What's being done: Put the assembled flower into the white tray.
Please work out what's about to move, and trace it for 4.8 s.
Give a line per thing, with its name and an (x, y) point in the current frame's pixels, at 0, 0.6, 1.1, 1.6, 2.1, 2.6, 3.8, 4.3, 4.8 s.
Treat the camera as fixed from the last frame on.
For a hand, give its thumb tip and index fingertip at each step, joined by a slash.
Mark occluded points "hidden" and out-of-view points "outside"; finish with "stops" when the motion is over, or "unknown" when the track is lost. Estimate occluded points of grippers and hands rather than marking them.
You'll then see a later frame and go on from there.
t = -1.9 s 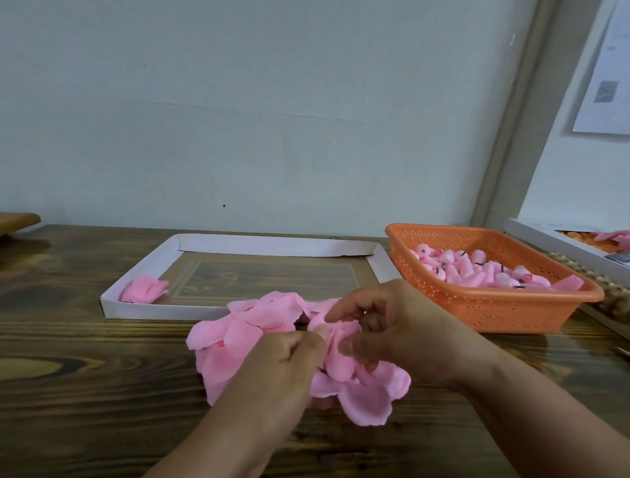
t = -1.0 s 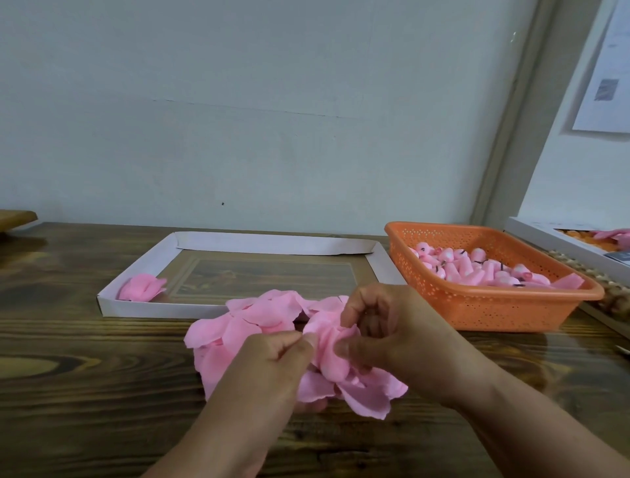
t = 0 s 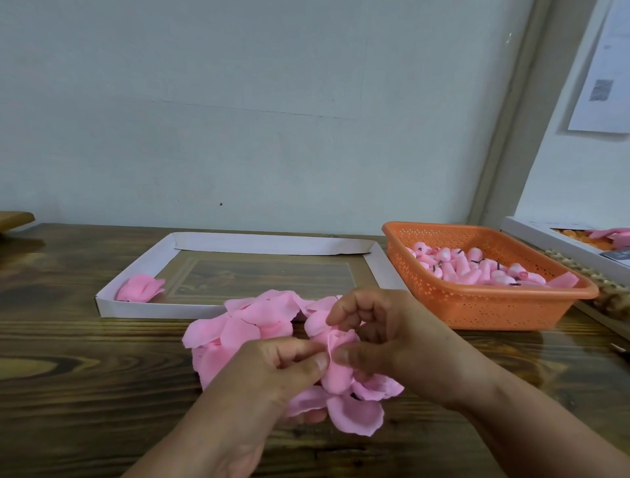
pink fabric flower bud: (338, 363) (331, 346) (330, 330) (328, 333) (329, 333) (329, 332) (332, 325) (325, 339) (318, 336)
left hand: (339, 361)/(354, 362) (311, 327)/(332, 337) (327, 347)/(326, 320) (326, 323)/(342, 334) (317, 308)/(333, 340) (320, 321)/(338, 310) (341, 378)/(353, 335) (347, 361)/(353, 354) (351, 366)/(351, 346)
right hand: (330, 353)/(330, 336) (334, 331)/(335, 337) (342, 306)/(337, 315) (330, 309)/(329, 317) (329, 314)/(330, 317) (331, 314)/(334, 314) (337, 307)/(342, 304) (329, 315)/(330, 320) (307, 329)/(325, 324)

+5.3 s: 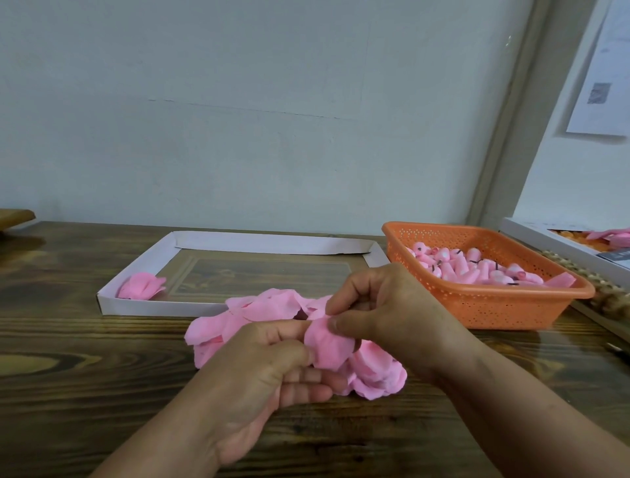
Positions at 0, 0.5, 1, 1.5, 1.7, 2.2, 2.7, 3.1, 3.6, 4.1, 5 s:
pink fabric flower bud: (329, 343) (328, 347) (333, 347) (325, 330) (327, 331) (333, 332) (333, 325) (328, 326) (326, 326) (324, 324) (323, 315)
left hand: (320, 358)/(348, 359) (310, 330)/(315, 335) (332, 343)/(350, 347) (319, 337)/(341, 343) (323, 340)/(347, 341) (329, 346)/(347, 350) (332, 345)/(346, 345) (328, 335)/(351, 331) (327, 332)/(352, 328) (323, 336)/(347, 323) (330, 324)/(350, 319)
right hand: (329, 326)/(330, 324) (322, 329)/(326, 329) (325, 325)/(328, 328) (334, 346)/(349, 332) (322, 353)/(343, 334) (351, 322)/(355, 329) (320, 345)/(336, 340) (337, 319)/(337, 339) (325, 320)/(334, 333) (324, 314)/(332, 296) (307, 317)/(321, 275)

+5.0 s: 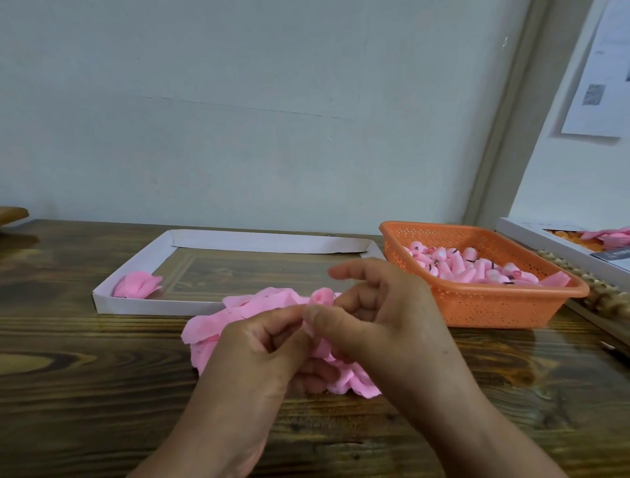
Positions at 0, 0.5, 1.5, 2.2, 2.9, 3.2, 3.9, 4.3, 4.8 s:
pink fabric flower bud: (321, 313) (325, 330) (326, 330) (318, 334) (273, 311) (302, 293) (341, 260) (343, 232) (397, 243)
left hand: (328, 323)/(349, 317) (328, 323)/(352, 312) (383, 318)/(356, 362) (348, 297)/(363, 326) (296, 264)/(297, 319) (324, 270)/(319, 323) (391, 278)/(365, 288) (382, 259)/(349, 253) (339, 330)/(328, 319)
right hand: (305, 316)/(320, 273) (319, 306)/(319, 314) (356, 293)/(345, 289) (304, 354)/(313, 347) (391, 303)/(385, 306) (331, 291)/(332, 271) (338, 261)/(332, 255) (341, 232)/(340, 230) (405, 231)/(406, 229)

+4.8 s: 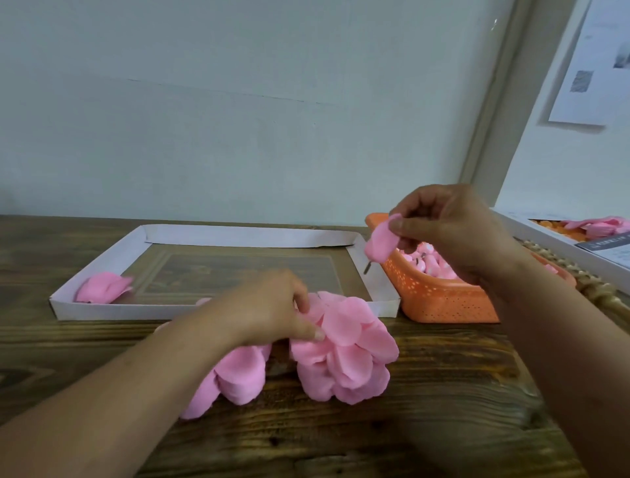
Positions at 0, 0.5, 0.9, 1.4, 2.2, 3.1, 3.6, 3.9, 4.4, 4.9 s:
pink fabric flower bud: (383, 239) (385, 246) (368, 239) (356, 248) (359, 240) (337, 319) (339, 311) (337, 315) (331, 315) (328, 319)
pink fabric petal layer: (329, 313) (317, 300) (315, 280) (331, 273) (324, 285) (333, 340) (335, 341) (326, 340) (320, 337) (321, 344)
left hand: (322, 333)/(311, 321) (295, 254)/(301, 257) (299, 247)/(317, 247) (298, 227)/(337, 237) (306, 261)/(316, 262) (324, 301)/(336, 317) (312, 259)/(350, 297) (336, 311)/(348, 326) (329, 326)/(346, 327) (327, 315)/(338, 322)
right hand: (391, 226)/(392, 224) (395, 233)/(396, 231) (380, 225)/(381, 225) (366, 232)/(368, 235) (372, 224)/(374, 226) (346, 315)/(347, 322) (347, 300)/(347, 297) (344, 302)/(345, 299) (335, 301)/(337, 301) (335, 303)/(338, 309)

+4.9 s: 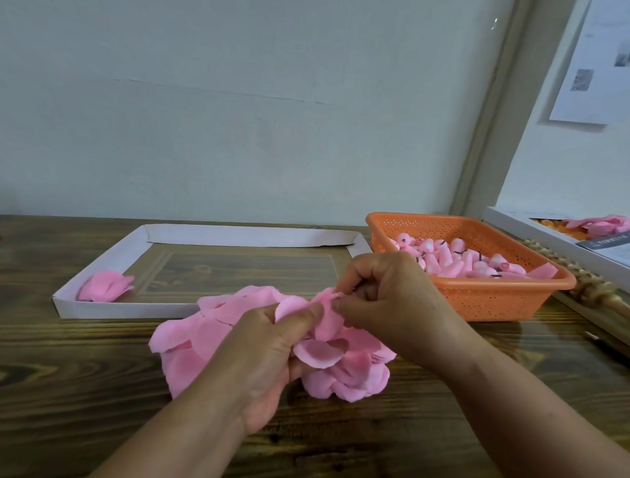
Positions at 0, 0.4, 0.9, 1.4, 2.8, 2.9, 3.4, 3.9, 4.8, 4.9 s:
pink fabric flower bud: (328, 316) (324, 319) (325, 322) (329, 326) (331, 329) (330, 330) (332, 337) (330, 314) (322, 335) (323, 337)
pink fabric petal layer: (320, 341) (318, 345) (321, 347) (327, 351) (332, 357) (333, 357) (334, 360) (332, 342) (327, 365) (329, 364)
left hand: (326, 313)/(338, 320) (321, 312)/(333, 321) (326, 315)/(338, 320) (328, 319)/(341, 327) (320, 312)/(342, 339) (326, 322)/(342, 344) (339, 330)/(345, 333) (323, 335)/(336, 328) (299, 298)/(305, 336) (303, 295)/(310, 339)
right hand: (335, 300)/(337, 306) (328, 304)/(319, 294) (337, 313)/(324, 312) (336, 318)/(318, 310) (334, 316)/(333, 310) (330, 318)/(323, 310) (321, 319)/(322, 319) (338, 294)/(333, 296) (321, 320)/(308, 326) (321, 319)/(308, 327)

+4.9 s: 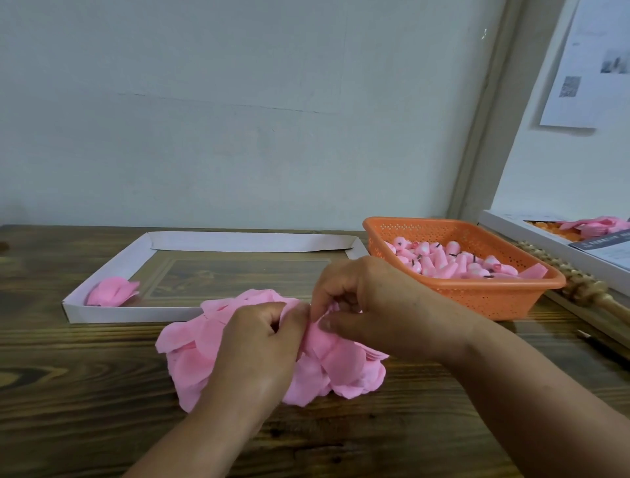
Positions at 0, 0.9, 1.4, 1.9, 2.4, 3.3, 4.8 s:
left hand: (301, 295)/(309, 338) (305, 297)/(322, 308) (282, 299)/(307, 296) (315, 333)/(330, 336) (318, 313)/(331, 333) (324, 365)/(317, 305) (308, 331)/(322, 331)
right hand: (318, 318)/(305, 325) (317, 315)/(312, 319) (322, 309)/(319, 312) (315, 313)/(318, 312) (319, 311)/(310, 311) (320, 314)/(317, 315) (317, 316)/(312, 320)

